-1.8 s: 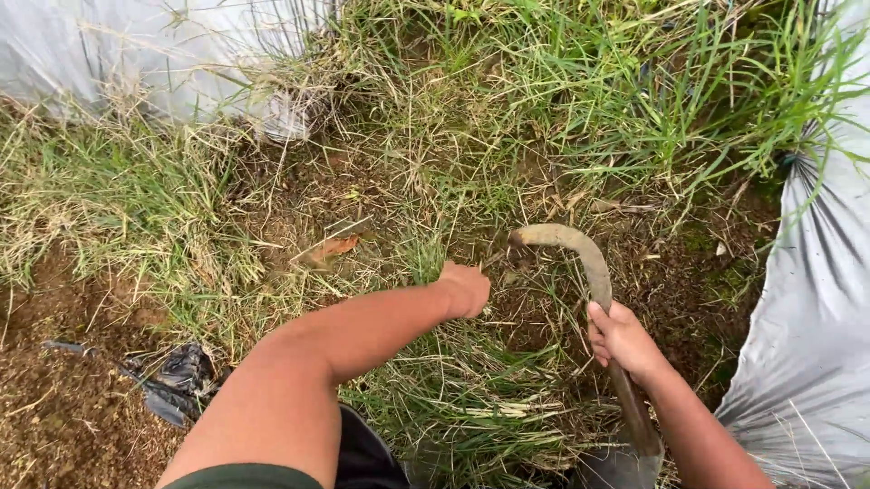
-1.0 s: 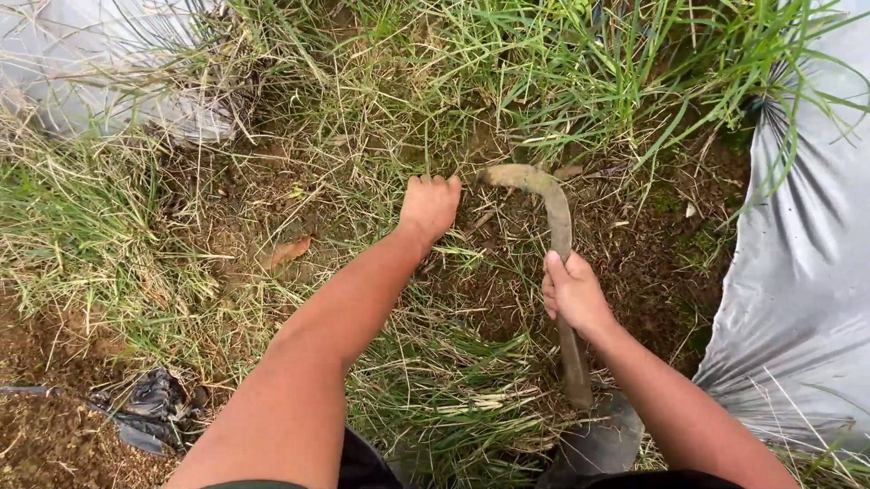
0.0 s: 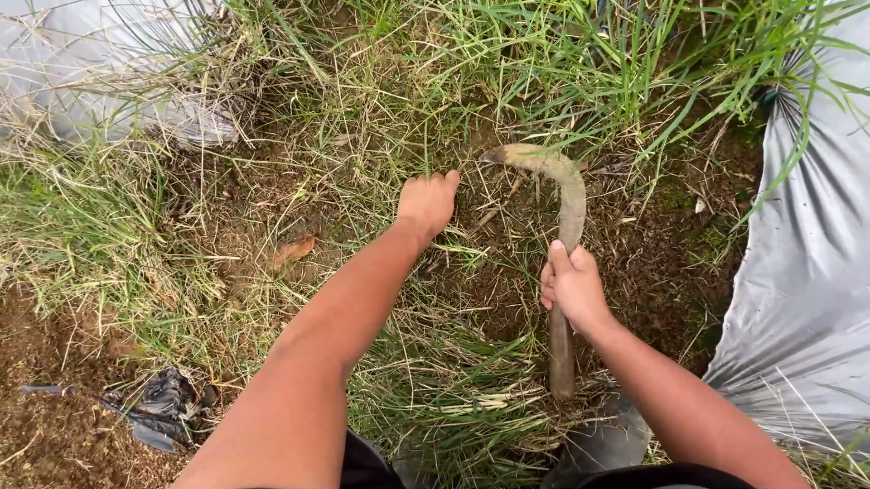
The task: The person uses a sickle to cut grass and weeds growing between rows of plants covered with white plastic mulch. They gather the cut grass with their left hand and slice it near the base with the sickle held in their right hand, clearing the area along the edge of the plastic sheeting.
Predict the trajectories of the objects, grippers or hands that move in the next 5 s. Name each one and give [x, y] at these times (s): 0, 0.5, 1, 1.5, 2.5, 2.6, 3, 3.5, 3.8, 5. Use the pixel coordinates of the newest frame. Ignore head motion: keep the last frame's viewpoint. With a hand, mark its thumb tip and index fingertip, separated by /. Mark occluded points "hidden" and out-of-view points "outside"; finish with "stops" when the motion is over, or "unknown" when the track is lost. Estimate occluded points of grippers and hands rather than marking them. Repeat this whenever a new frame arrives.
curved sickle with wooden handle: [570, 236] [541, 256] [554, 249] [541, 249] [544, 246] [563, 243] [555, 236] [554, 237] [547, 250] [525, 240]
left hand: [441, 192]/[445, 194] [439, 193]/[440, 197] [437, 196]/[438, 204] [435, 199]/[434, 204] [443, 208]/[430, 211] [455, 204]/[439, 201] [446, 181]/[442, 184] [438, 213]/[430, 216] [460, 238]/[439, 241] [412, 228]/[408, 235]
right hand: [552, 245]/[542, 265] [541, 263]/[532, 280] [541, 260]/[532, 277] [534, 256]/[525, 275] [534, 259]/[528, 279] [547, 255]/[540, 274] [548, 244]/[540, 264] [538, 246]/[532, 266] [538, 255]/[535, 273] [517, 246]/[514, 262]

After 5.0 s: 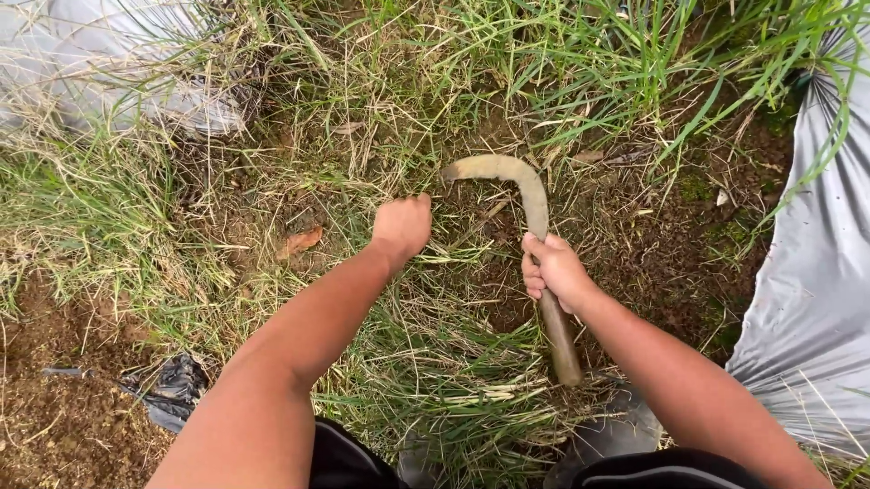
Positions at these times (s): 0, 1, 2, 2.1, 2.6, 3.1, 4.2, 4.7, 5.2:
curved sickle with wooden handle: [538, 228] [589, 328] hidden hidden hidden [606, 406] [710, 440] [781, 481] outside
pile of cut green grass: [451, 383] [444, 406] [368, 398] [360, 400] [218, 485] [173, 426] [239, 381] stops
small bunch of dry grass stalks: hidden hidden hidden hidden hidden hidden [657, 409] [623, 392] [613, 405]
left hand: [422, 215]/[418, 222] [455, 379]/[457, 335] [366, 420]/[384, 421] [346, 426]/[375, 410] [214, 447]/[241, 402] [314, 455]/[338, 383] [573, 427]/[550, 352] [523, 352]/[516, 362] [525, 361]/[531, 351]
right hand: [529, 234]/[527, 251] [590, 349]/[588, 333] [505, 479]/[518, 487] outside/[499, 474] [371, 412]/[349, 387] [611, 447]/[653, 458] [743, 482]/[734, 470] outside outside

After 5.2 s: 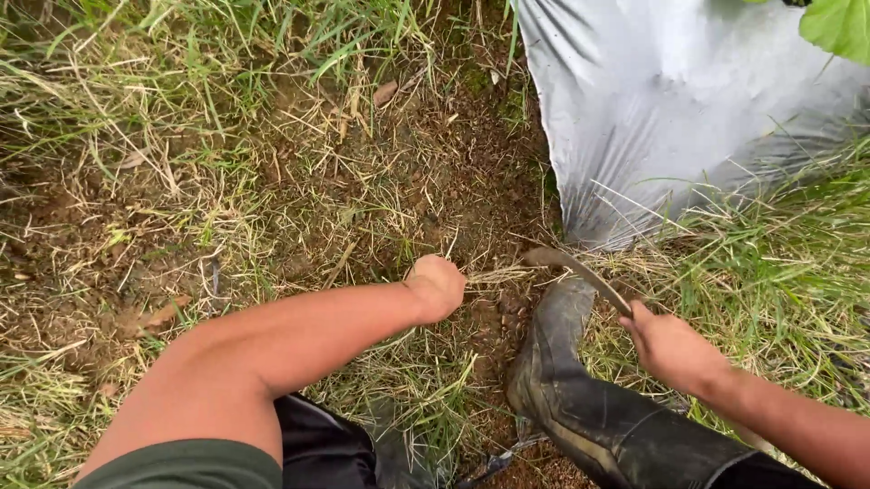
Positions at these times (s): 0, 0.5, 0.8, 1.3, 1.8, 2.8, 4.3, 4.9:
curved sickle with wooden handle: [617, 302] [598, 306] [554, 274] [567, 325] [541, 232] [517, 252] [488, 273] [481, 266]
small bunch of dry grass stalks: [500, 276] [425, 339] hidden hidden hidden hidden hidden hidden
left hand: [426, 288]/[429, 279] [382, 346]/[367, 351] [429, 327]/[454, 289] [431, 308]/[439, 299] [378, 250]/[372, 250] [372, 258]/[365, 263] [358, 336]/[361, 337] [366, 349]/[361, 355]
right hand: [629, 316]/[627, 332] [608, 326]/[613, 337] [573, 307]/[572, 302] [604, 331]/[588, 326] [546, 254]/[551, 267] [514, 273]/[515, 280] [492, 286]/[503, 304] [480, 283]/[499, 308]

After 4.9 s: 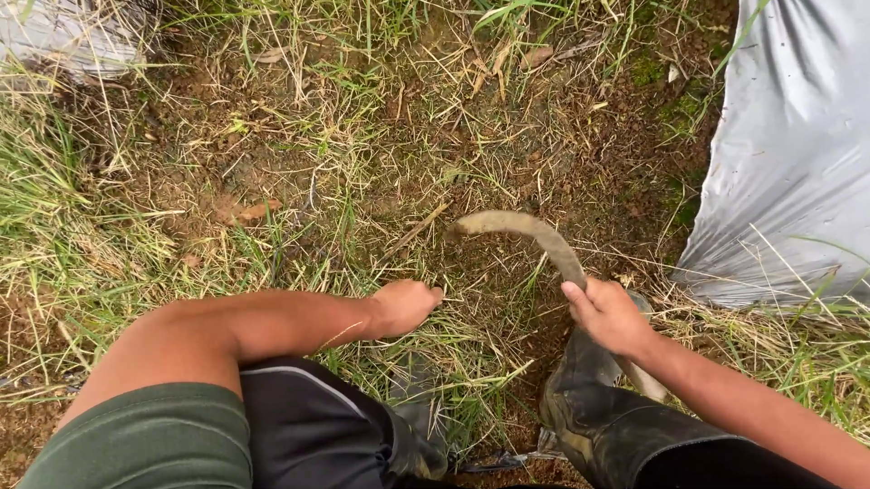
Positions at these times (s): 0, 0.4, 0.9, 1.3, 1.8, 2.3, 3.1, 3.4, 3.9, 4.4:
curved sickle with wooden handle: [572, 272] [569, 294] [590, 243] [534, 257] [535, 264] [562, 248] [546, 241] [550, 221] [529, 190] [517, 207]
left hand: [425, 310]/[417, 313] [423, 319]/[411, 327] [452, 284]/[447, 252] [402, 263]/[398, 267] [403, 274]/[400, 275] [427, 279]/[404, 272] [402, 270]/[386, 265] [386, 328]/[372, 330] [384, 337]/[373, 345] [386, 336]/[377, 340]
right hand: [565, 288]/[576, 321] [574, 302]/[590, 333] [582, 259]/[597, 293] [536, 269]/[547, 298] [537, 281]/[552, 311] [559, 262]/[574, 298] [550, 258]/[558, 289] [545, 247]/[555, 274] [530, 213]/[537, 235] [526, 223]/[533, 241]

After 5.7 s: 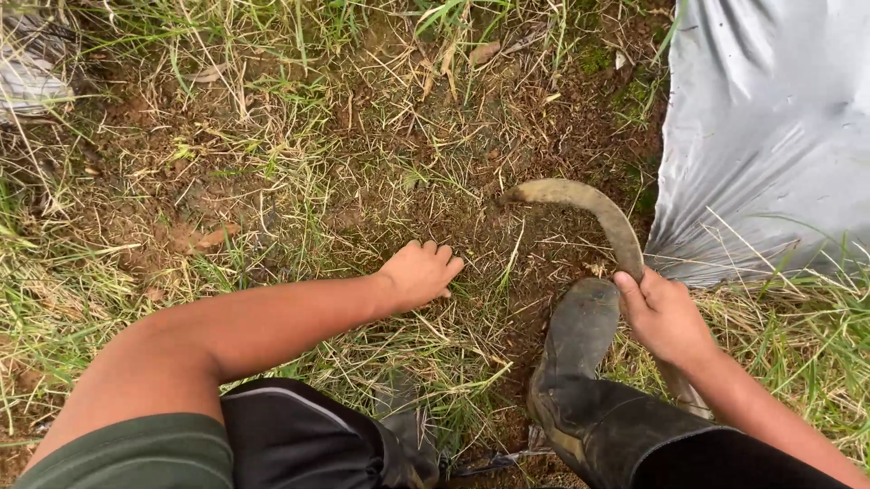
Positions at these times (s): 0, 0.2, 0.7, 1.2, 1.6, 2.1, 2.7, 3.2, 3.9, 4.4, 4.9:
curved sickle with wooden handle: [629, 262] [650, 284] [667, 303] [648, 284] [646, 282] [635, 272] [603, 259] [636, 255] [644, 254] [546, 34] outside
left hand: [441, 293]/[436, 271] [441, 316]/[428, 309] [493, 268]/[495, 279] [481, 261]/[488, 267] [468, 324]/[451, 333] [441, 212]/[450, 206] [410, 198]/[423, 191] [517, 212]/[499, 186] [490, 354]/[466, 345] [426, 158]/[413, 156] [339, 201]/[334, 206]
right hand: [621, 278]/[628, 309] [638, 301]/[650, 330] [650, 320]/[654, 353] [631, 300]/[631, 333] [637, 298]/[633, 332] [627, 286]/[627, 318] [595, 275]/[603, 299] [624, 268]/[624, 302] [629, 270]/[626, 294] [557, 32]/[569, 38] outside

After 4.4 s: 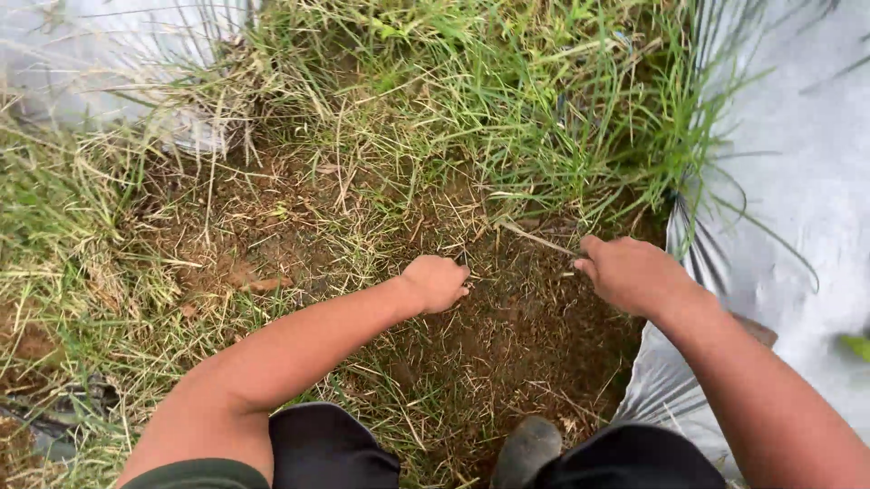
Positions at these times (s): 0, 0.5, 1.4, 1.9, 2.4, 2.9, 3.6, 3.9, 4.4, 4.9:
curved sickle with wooden handle: [575, 254] [521, 195] [505, 217] [476, 207] [439, 268] [433, 264] [438, 260] [441, 256] [435, 267] [428, 275]
left hand: [465, 294]/[454, 287] [388, 302]/[381, 303] [426, 326]/[408, 349] [385, 266]/[409, 233] [345, 272]/[348, 268] [358, 262]/[360, 267] [360, 267]/[361, 274] [359, 276]/[359, 275] [357, 279]/[357, 279] [335, 282]/[337, 285]
right hand: [583, 259]/[588, 260] [547, 193]/[560, 205] [505, 212]/[529, 211] [470, 236]/[466, 264] [437, 287]/[442, 302] [431, 283]/[433, 287] [435, 281]/[436, 282] [435, 277]/[434, 282] [436, 286]/[435, 288] [431, 293]/[434, 297]

